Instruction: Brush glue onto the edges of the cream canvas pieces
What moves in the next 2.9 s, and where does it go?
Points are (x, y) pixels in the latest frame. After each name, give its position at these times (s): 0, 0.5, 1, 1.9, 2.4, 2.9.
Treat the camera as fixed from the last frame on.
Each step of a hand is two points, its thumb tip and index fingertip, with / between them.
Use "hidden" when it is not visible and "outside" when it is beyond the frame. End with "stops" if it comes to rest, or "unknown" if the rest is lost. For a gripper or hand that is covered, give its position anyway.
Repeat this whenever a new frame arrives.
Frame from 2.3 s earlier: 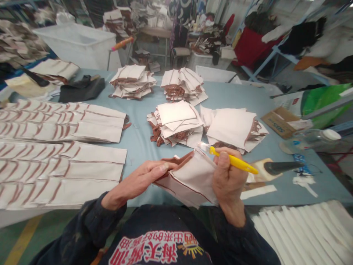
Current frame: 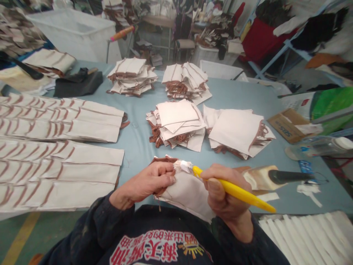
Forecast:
yellow-handled glue brush: (222, 185) (220, 179) (221, 171) (223, 158) (224, 212) (220, 214)
cream canvas piece with brown trim: (185, 191) (180, 194) (179, 197) (183, 184) (163, 188) (163, 188)
left hand: (182, 179)/(176, 183) (178, 178)/(166, 185) (174, 178)/(171, 184) (163, 186)/(164, 190) (158, 194)/(159, 204) (153, 202)/(160, 203)
right hand: (209, 176)/(200, 180) (213, 183)/(204, 183) unknown

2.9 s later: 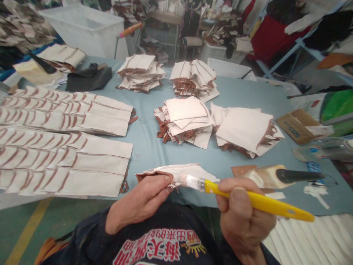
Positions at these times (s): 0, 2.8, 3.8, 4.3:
yellow-handled glue brush: (240, 197) (287, 236) (244, 192) (255, 183)
cream canvas piece with brown trim: (176, 177) (199, 184) (187, 164) (192, 162)
left hand: (168, 189)/(174, 191) (183, 187)/(191, 195) (176, 175)/(176, 188) (176, 171)/(174, 183)
right hand: (224, 190)/(211, 194) (273, 223)/(244, 211) (230, 187)/(216, 189) (256, 171)/(241, 182)

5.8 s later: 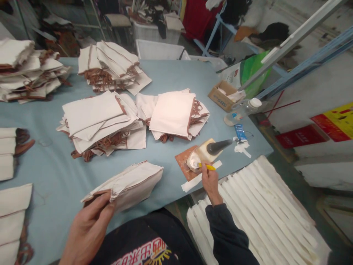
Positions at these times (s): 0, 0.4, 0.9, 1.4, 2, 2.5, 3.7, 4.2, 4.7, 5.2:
yellow-handled glue brush: (206, 166) (208, 168) (205, 172) (209, 171) (210, 173) hidden (11, 251) (25, 236) (3, 242) (12, 251)
cream canvas piece with brown trim: (127, 186) (133, 187) (130, 189) (125, 190) (118, 190) (88, 200) (9, 208) (14, 205) (23, 204) (23, 205)
left hand: (112, 201)/(119, 200) (124, 200)/(125, 201) (119, 205)/(124, 203) (109, 209)/(116, 204) (97, 207)/(108, 204) (50, 233)/(40, 259) outside outside (5, 240)/(4, 255) outside
right hand: (203, 164)/(199, 166) (206, 166)/(201, 166) (202, 172)/(199, 169) (210, 169)/(205, 167) (213, 170)/(210, 171) unknown

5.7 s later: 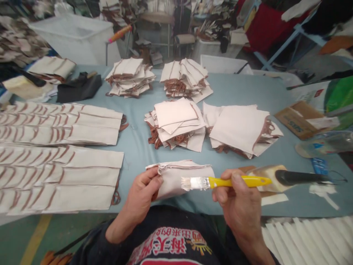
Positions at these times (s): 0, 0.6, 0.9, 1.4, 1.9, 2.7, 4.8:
yellow-handled glue brush: (225, 183) (255, 190) (238, 195) (247, 200) (213, 173) (209, 175) (221, 175)
cream canvas piece with brown trim: (178, 178) (194, 186) (191, 190) (189, 186) (173, 184) (164, 192) (100, 178)
left hand: (164, 178)/(169, 176) (187, 187)/(186, 178) (185, 186)/(185, 179) (177, 182)/(179, 175) (175, 198)/(184, 205) (144, 196)/(153, 193) (115, 156)/(114, 152)
right hand: (234, 170)/(223, 178) (259, 192)/(238, 187) (232, 203)/(217, 197) (239, 200)/(224, 191) (210, 174)/(205, 168) (208, 174)/(206, 168) (220, 170)/(212, 170)

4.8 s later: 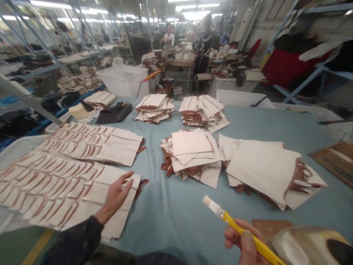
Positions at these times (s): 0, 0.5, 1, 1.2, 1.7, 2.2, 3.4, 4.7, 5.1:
yellow-handled glue brush: (243, 233) (268, 239) (296, 246) (309, 250) outside (276, 247) hidden outside outside
cream canvas piece with brown trim: (190, 142) (190, 139) (195, 169) (198, 173) (214, 182) (215, 219) outside (196, 247) (192, 259)
left hand: (131, 180)/(131, 175) (182, 138)/(180, 139) (176, 175)/(172, 174) (183, 182)/(177, 170) (201, 184)/(202, 186) (192, 247)/(197, 246) outside outside outside

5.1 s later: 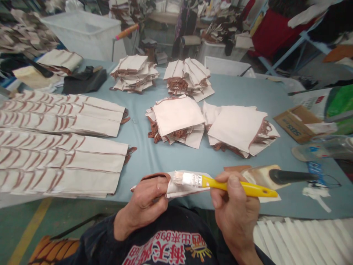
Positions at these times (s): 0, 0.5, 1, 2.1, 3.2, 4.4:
yellow-handled glue brush: (223, 185) (215, 187) (225, 205) (209, 176) (229, 159) (245, 165)
cream canvas piece with brown trim: (174, 184) (173, 172) (176, 176) (169, 178) (183, 179) (180, 184)
left hand: (164, 191)/(176, 196) (164, 188)/(174, 193) (168, 186)/(177, 189) (167, 187)/(173, 193) (172, 175)/(177, 177) (185, 171)/(181, 179)
right hand: (229, 174)/(215, 184) (220, 173)/(209, 186) (226, 192)/(210, 199) (214, 159)/(208, 173) (225, 153)/(212, 154) (254, 160)/(235, 162)

